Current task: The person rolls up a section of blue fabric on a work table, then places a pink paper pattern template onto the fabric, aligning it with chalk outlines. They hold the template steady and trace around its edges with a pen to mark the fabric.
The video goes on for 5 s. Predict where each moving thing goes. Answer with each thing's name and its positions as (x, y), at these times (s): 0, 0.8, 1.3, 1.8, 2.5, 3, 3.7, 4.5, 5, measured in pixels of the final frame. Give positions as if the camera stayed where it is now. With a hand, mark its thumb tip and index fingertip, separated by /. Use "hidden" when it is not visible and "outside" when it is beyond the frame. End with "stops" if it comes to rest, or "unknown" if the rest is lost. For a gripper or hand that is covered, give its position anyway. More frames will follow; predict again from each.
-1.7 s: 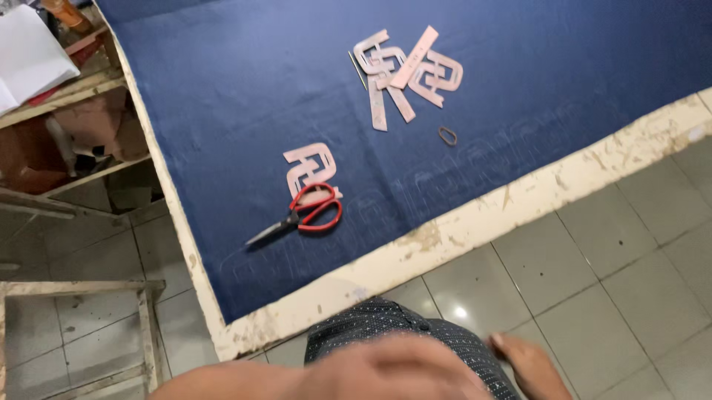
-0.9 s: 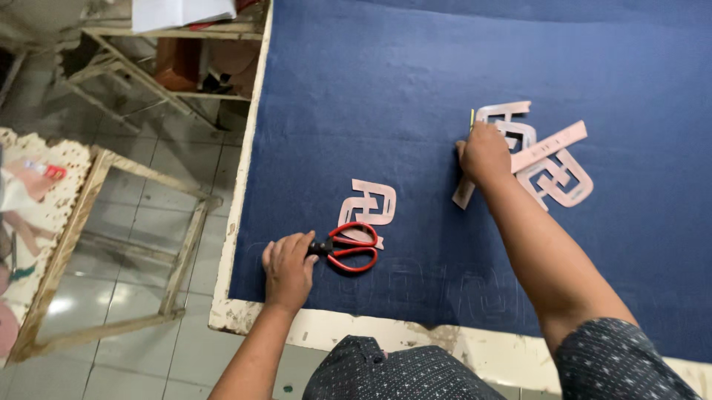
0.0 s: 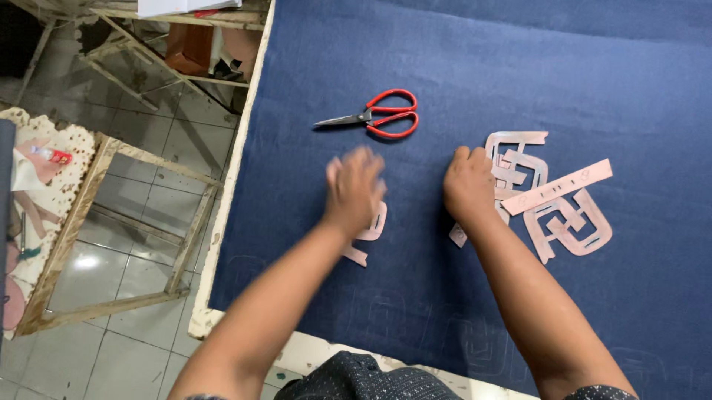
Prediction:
pink interlocking-loop paper template: (370, 230) (357, 229) (288, 245) (276, 276) (270, 281) (261, 233) (263, 219) stops
left hand: (385, 181)/(384, 151) (196, 304)/(180, 278) (167, 280)/(164, 259) (170, 281)/(165, 259) (205, 287)/(218, 289) (163, 278)/(170, 269) (197, 238)/(196, 215) (196, 239)/(197, 216) (191, 237)/(194, 217)
right hand: (455, 163)/(458, 154) (328, 242)/(359, 205) (265, 258)/(286, 255) (254, 268)/(260, 265) (255, 271)/(263, 263) (246, 249)/(249, 242) (253, 249)/(260, 221) (262, 250)/(267, 218) (259, 251)/(263, 219)

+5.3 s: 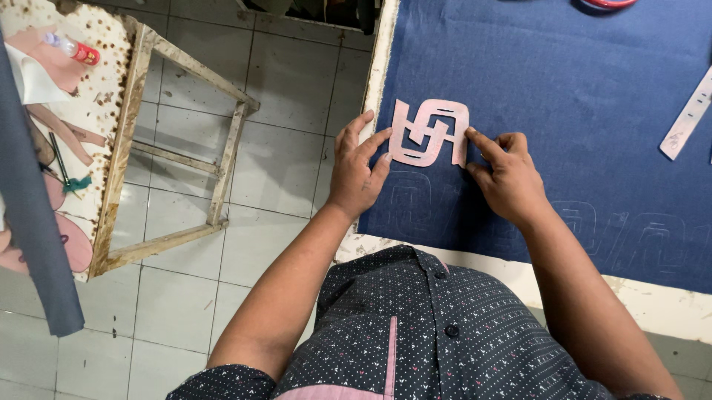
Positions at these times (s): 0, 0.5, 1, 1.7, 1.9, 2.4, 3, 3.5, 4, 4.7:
pink interlocking-loop paper template: (429, 132) (429, 132) (430, 130) (415, 131) (422, 126) (422, 126) (425, 122) (425, 126) (436, 125) (438, 125)
thin yellowish marking pen: hidden hidden hidden (402, 124) (388, 133) (400, 116) (413, 94) (416, 119) (447, 122) (456, 106)
left hand: (389, 156)/(393, 131) (389, 155)/(393, 129) (389, 156)/(400, 136) (416, 173)/(402, 136) (417, 179)/(407, 153) (412, 162)/(397, 128) (399, 139)/(406, 134) (401, 144)/(405, 113) (404, 142)/(418, 126) (402, 142)/(426, 128)
right hand: (472, 169)/(472, 129) (469, 168)/(471, 129) (468, 168)/(471, 129) (407, 112)/(407, 108) (393, 124)/(395, 124) (395, 82)/(395, 83) (420, 90)/(421, 89) (424, 124)/(426, 121) (453, 121)/(457, 117) (463, 108)/(466, 109)

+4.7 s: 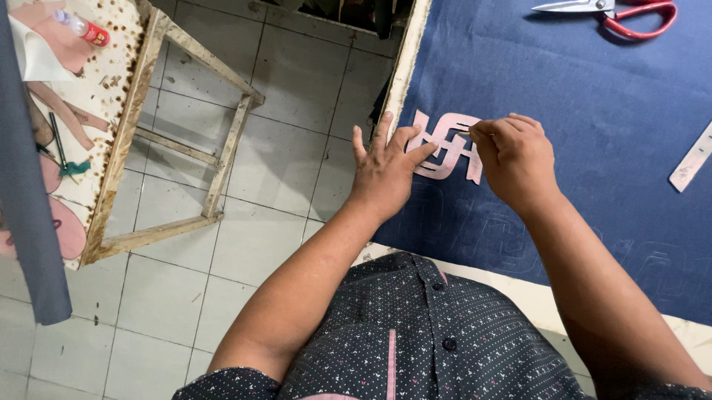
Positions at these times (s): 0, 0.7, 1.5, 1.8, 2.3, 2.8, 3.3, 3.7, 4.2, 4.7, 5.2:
thin yellowish marking pen: (467, 130) (478, 153) (445, 150) (433, 149) (439, 142) (465, 149) (492, 156) (491, 193) (487, 185) (486, 151) (484, 151)
left hand: (409, 160)/(434, 147) (411, 161)/(431, 145) (415, 179)/(415, 155) (418, 168)/(418, 149) (417, 167)/(417, 153) (428, 172)/(444, 154) (432, 179)/(452, 158) (430, 179)/(454, 156) (429, 177)/(456, 156) (427, 169)/(445, 148) (429, 164)/(439, 154)
right hand: (474, 133)/(477, 134) (486, 155)/(488, 153) (421, 172)/(422, 167) (437, 149)/(440, 147) (443, 142)/(448, 140) (456, 118)/(457, 117) (498, 160)/(500, 159) (497, 196)/(497, 193) (488, 184)/(491, 181) (494, 151)/(497, 149) (460, 136)/(462, 135)

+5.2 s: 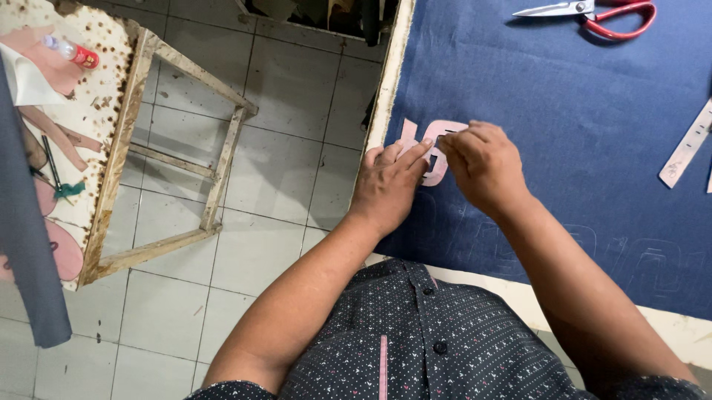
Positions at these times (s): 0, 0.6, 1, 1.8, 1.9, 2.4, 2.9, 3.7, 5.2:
pink interlocking-loop paper template: (435, 152) (437, 151) (436, 150) (436, 148) (436, 150) (436, 152) (437, 151) (438, 149) (517, 169)
thin yellowish marking pen: (469, 159) (467, 159) (460, 167) (422, 157) (426, 155) (444, 146) (463, 136) (457, 120) (562, 189)
left hand: (417, 173)/(426, 163) (419, 177)/(420, 142) (419, 178)/(420, 139) (416, 179)/(420, 140) (417, 180)/(419, 139) (415, 181)/(428, 152) (409, 173)/(422, 158) (415, 178)/(425, 143) (482, 194)/(476, 162)
right hand: (444, 145)/(447, 144) (449, 157)/(448, 150) (445, 163)/(443, 159) (429, 170)/(427, 163) (431, 171)/(430, 165) (440, 176)/(441, 171) (459, 135)/(457, 130) (462, 129)/(454, 108) (546, 200)/(556, 169)

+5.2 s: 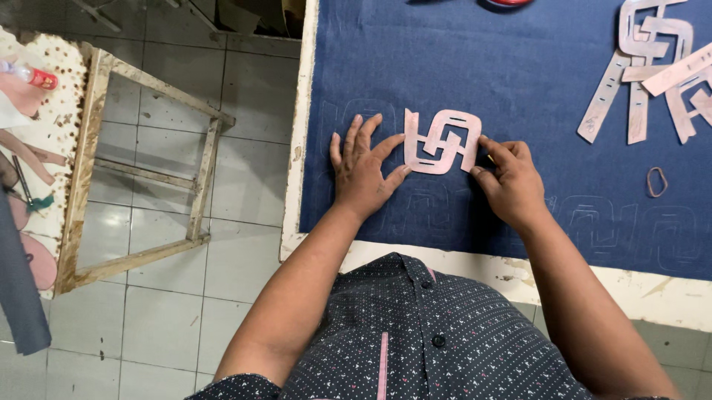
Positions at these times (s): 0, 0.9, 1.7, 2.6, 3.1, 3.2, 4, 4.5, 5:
pink interlocking-loop paper template: (442, 142) (441, 142) (440, 142) (442, 142) (436, 130) (438, 128) (427, 145) (427, 145) (438, 143)
thin yellowish marking pen: (488, 158) (491, 157) (489, 159) (489, 156) (462, 141) (457, 138) (408, 112) (422, 134) (423, 164)
left hand: (410, 170)/(401, 139) (405, 171)/(403, 142) (407, 172)/(404, 144) (406, 169)/(414, 153) (416, 189)/(416, 166) (416, 193)/(414, 185) (408, 161)/(409, 158) (405, 156)/(408, 152) (408, 161)/(407, 157)
right hand: (474, 170)/(481, 138) (477, 171)/(480, 138) (476, 172)/(479, 138) (478, 172)/(482, 140) (409, 145)/(410, 142) (402, 153)/(402, 146) (415, 109)/(416, 108) (426, 139)/(427, 132) (434, 167)/(433, 164)

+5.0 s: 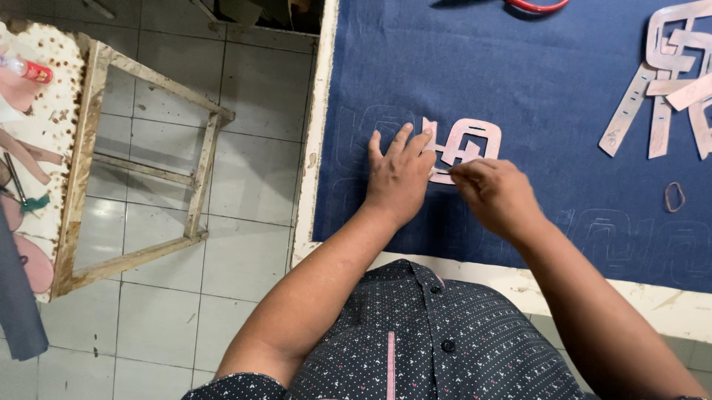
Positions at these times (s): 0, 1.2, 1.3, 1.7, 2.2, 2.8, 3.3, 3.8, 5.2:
thin yellowish marking pen: (446, 172) (486, 136) (490, 139) (487, 153) (481, 166) (429, 167) (460, 156) (453, 145) (492, 186)
left hand: (429, 168)/(428, 164) (428, 168)/(450, 149) (428, 168)/(451, 150) (426, 169)/(450, 152) (424, 168)/(449, 152) (427, 185)/(430, 148) (433, 178)/(432, 151) (442, 167)/(443, 157) (447, 184)/(471, 164)
right hand: (457, 175)/(456, 172) (483, 136)/(487, 133) (485, 141)/(487, 138) (491, 156)/(493, 151) (486, 175)/(488, 171) (438, 176)/(435, 170) (454, 156)/(458, 152) (457, 143)/(458, 140) (496, 191)/(496, 187)

